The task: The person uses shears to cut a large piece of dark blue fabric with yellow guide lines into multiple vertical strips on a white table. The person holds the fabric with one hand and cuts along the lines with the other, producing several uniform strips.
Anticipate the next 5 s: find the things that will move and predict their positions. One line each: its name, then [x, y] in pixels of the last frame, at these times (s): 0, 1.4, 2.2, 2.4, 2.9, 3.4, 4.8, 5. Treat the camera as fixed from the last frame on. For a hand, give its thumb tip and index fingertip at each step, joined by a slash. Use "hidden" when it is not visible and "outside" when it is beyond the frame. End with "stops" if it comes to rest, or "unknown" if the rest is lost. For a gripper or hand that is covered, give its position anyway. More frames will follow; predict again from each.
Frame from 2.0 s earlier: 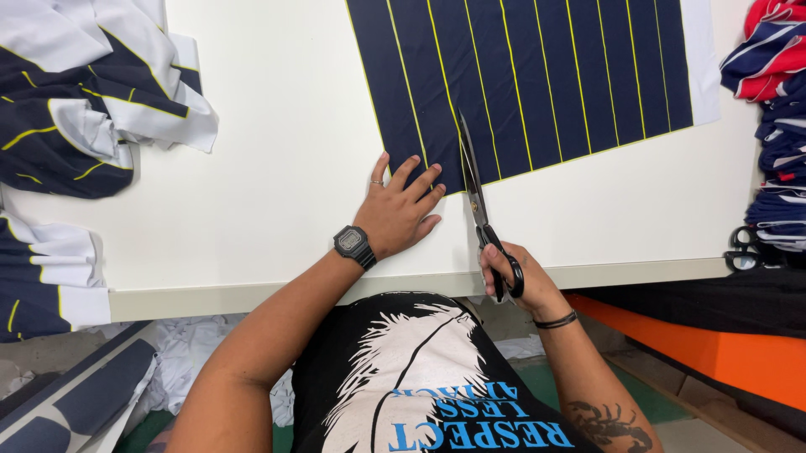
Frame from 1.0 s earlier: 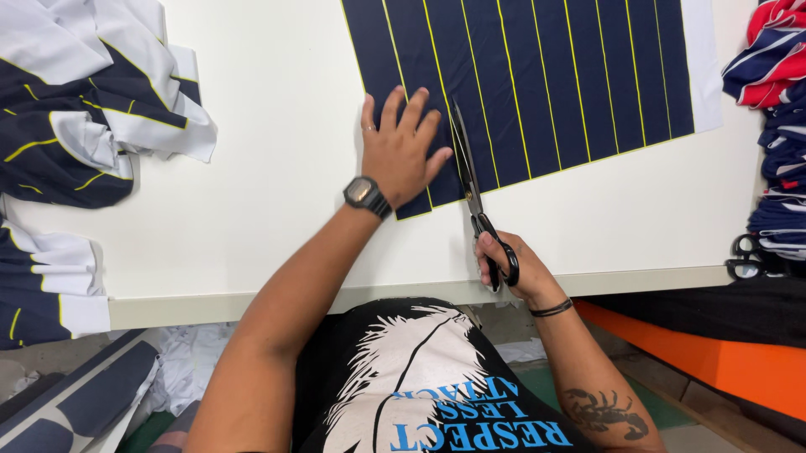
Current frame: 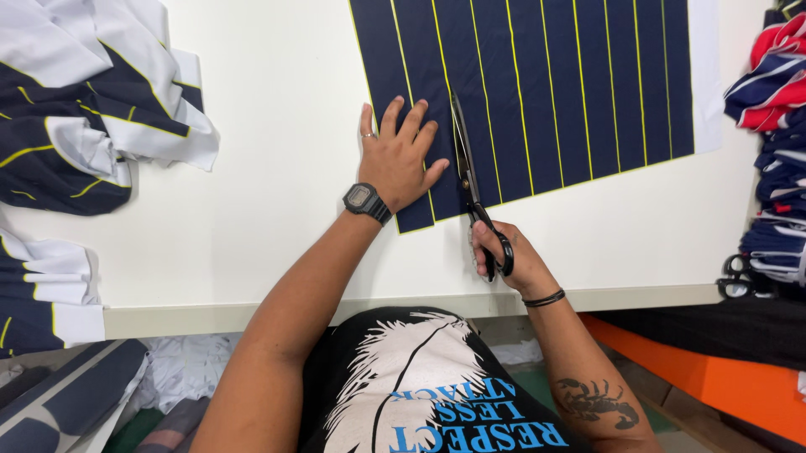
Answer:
large black-handled shears: [474, 196] [464, 147] [462, 118] [459, 107] [457, 106] [454, 79] [505, 194] [540, 289]
left hand: [443, 163]/[432, 125] [431, 106]/[417, 69] [433, 101]/[419, 63] [432, 97]/[419, 59] [435, 69]/[417, 35] [427, 47]/[415, 11] [424, 45]/[407, 5] [426, 92]/[415, 70]
right hand: [475, 219]/[476, 246] [473, 165]/[470, 198] [470, 133]/[467, 169] [466, 120]/[463, 156] [460, 118]/[461, 155] [457, 96]/[457, 133] [511, 241]/[497, 249] [540, 322]/[526, 333]

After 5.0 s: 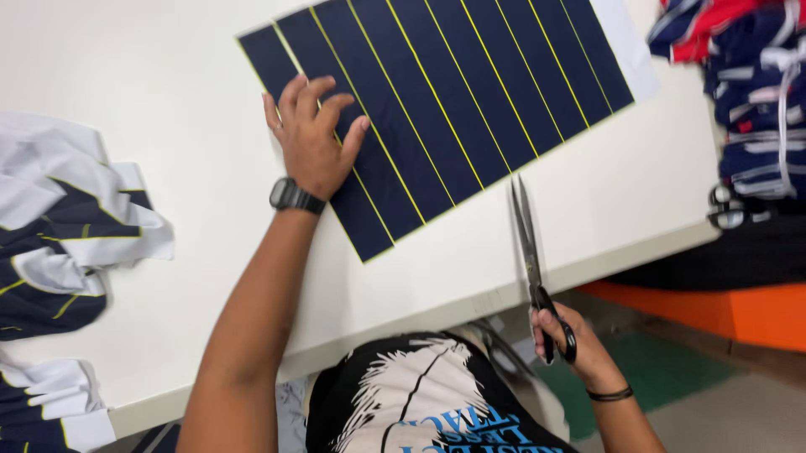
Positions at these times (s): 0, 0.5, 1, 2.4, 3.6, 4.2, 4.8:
large black-handled shears: [534, 277] [490, 274] [488, 268] [483, 258] [469, 230] [468, 231] [462, 213]
left hand: [365, 121]/[349, 103] [427, 218]/[424, 209] stops
right hand: [540, 311]/[532, 324] [501, 310]/[502, 324] [502, 301]/[501, 317] [497, 286]/[497, 306] [482, 254]/[483, 275] [472, 256]/[484, 276] [473, 234]/[477, 258]

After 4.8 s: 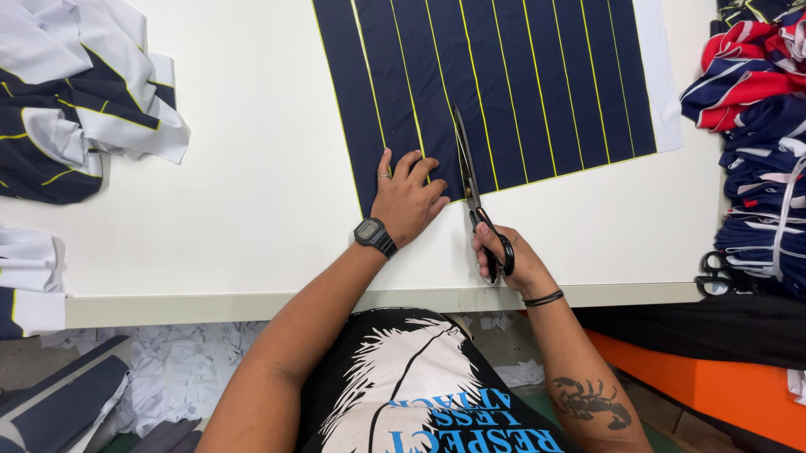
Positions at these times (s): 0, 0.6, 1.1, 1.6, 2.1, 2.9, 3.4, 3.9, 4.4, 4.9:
large black-handled shears: [474, 201] [471, 202] [466, 184] [464, 180] [464, 169] [463, 158] [464, 146] [466, 139] [465, 130] [461, 117]
left hand: [443, 203]/[440, 191] [446, 202]/[440, 191] [433, 153]/[425, 130] [435, 153]/[426, 128] [435, 153]/[426, 128] [436, 153]/[425, 130] [438, 102]/[426, 81] [433, 99]/[421, 78] stops
right hand: [480, 223]/[477, 249] [472, 225]/[477, 252] [473, 205]/[470, 234] [470, 200]/[468, 229] [473, 190]/[469, 220] [468, 173]/[469, 204] [473, 162]/[470, 195] [474, 158]/[471, 189] [472, 147]/[469, 180] [464, 132]/[467, 164]

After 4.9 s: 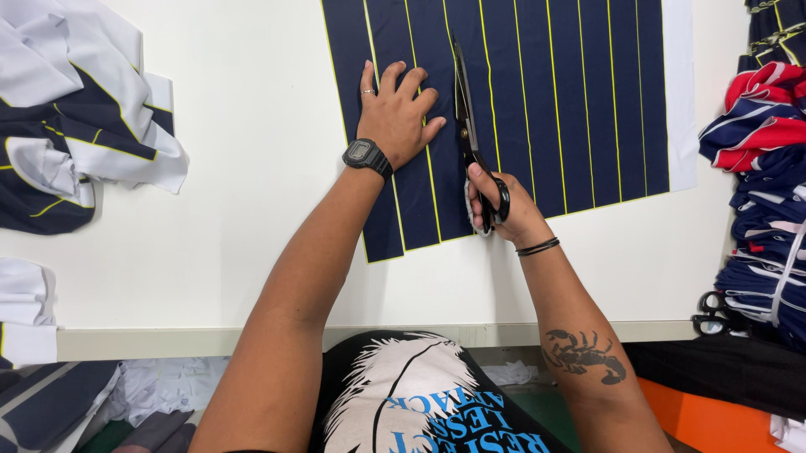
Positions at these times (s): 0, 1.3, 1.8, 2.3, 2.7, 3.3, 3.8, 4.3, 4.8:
large black-handled shears: [470, 146] [457, 120] [458, 92] [459, 89] [463, 94] [547, 335] [515, 307] [517, 307] [517, 298]
left hand: [440, 122]/[429, 100] [435, 81]/[424, 47] [435, 82]/[423, 47] [435, 81]/[424, 47] [433, 80]/[421, 43] [482, 111]/[473, 88] [475, 230]/[474, 219] [478, 235]/[475, 216] [480, 235]/[476, 216]
right hand: [472, 163]/[473, 194] [454, 141]/[464, 172] [463, 108]/[460, 148] [460, 104]/[463, 142] [473, 119]/[467, 154] [545, 368]/[530, 379] [518, 343]/[511, 358] [529, 349]/[516, 359] [526, 338]/[515, 350]

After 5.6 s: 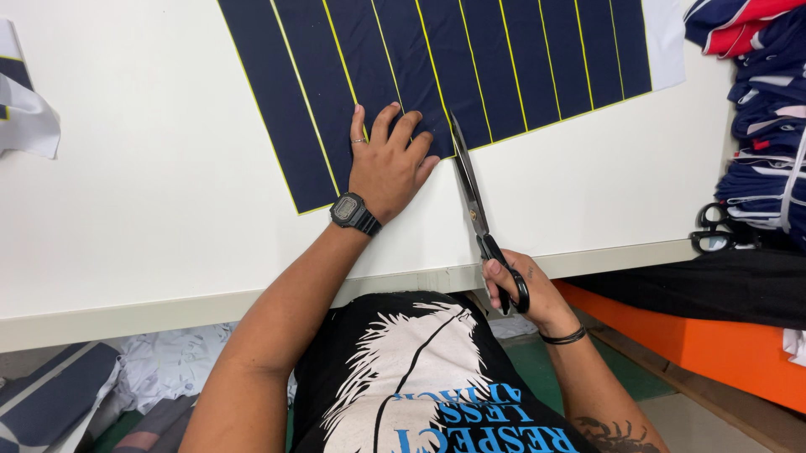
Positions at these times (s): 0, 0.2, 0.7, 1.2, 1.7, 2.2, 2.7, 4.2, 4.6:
large black-handled shears: [480, 221] [478, 208] [474, 204] [472, 195] [467, 174] [467, 171] [464, 156] [456, 135] [455, 106]
left hand: [436, 160]/[427, 139] [437, 162]/[428, 141] [436, 162]/[427, 141] [437, 163]/[428, 142] [437, 161]/[427, 141] [437, 164]/[428, 146] [439, 169]/[429, 152] [434, 87]/[420, 66] [417, 52]/[401, 16]
right hand: [486, 257]/[488, 280] [485, 244]/[482, 266] [481, 238]/[481, 262] [478, 231]/[478, 253] [473, 207]/[472, 231] [472, 199]/[473, 226] [471, 185]/[471, 213] [468, 156]/[464, 190] [464, 128]/[463, 165]

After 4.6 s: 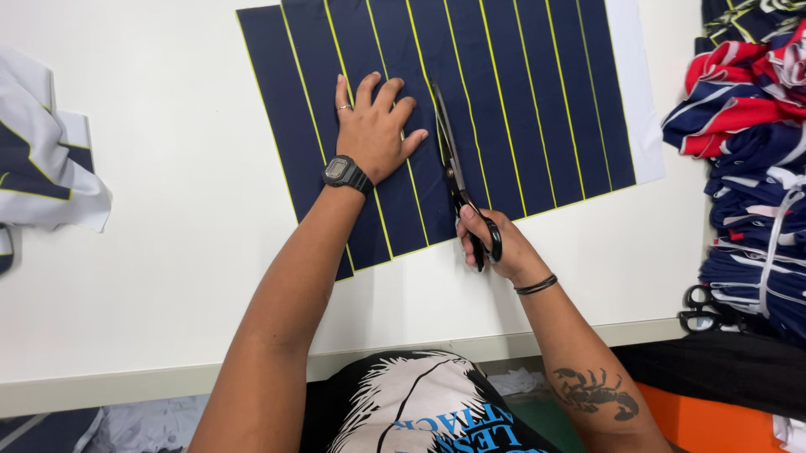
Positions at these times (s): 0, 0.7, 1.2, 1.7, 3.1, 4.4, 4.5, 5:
large black-handled shears: [456, 184] [449, 152] [445, 149] [442, 128] [433, 92] [532, 316] [531, 324] [488, 296]
left hand: [422, 136]/[409, 106] [422, 132]/[408, 103] [423, 119]/[408, 90] [416, 88]/[401, 52] [417, 85]/[401, 51] [422, 149]/[413, 133] [430, 196]/[425, 185] [439, 235]/[436, 224]
right hand: [465, 205]/[462, 236] [460, 169]/[457, 204] [445, 169]/[455, 200] [449, 141]/[447, 177] [432, 113]/[444, 146] [546, 356]/[530, 369] [544, 363]/[530, 379] [499, 334]/[494, 349]

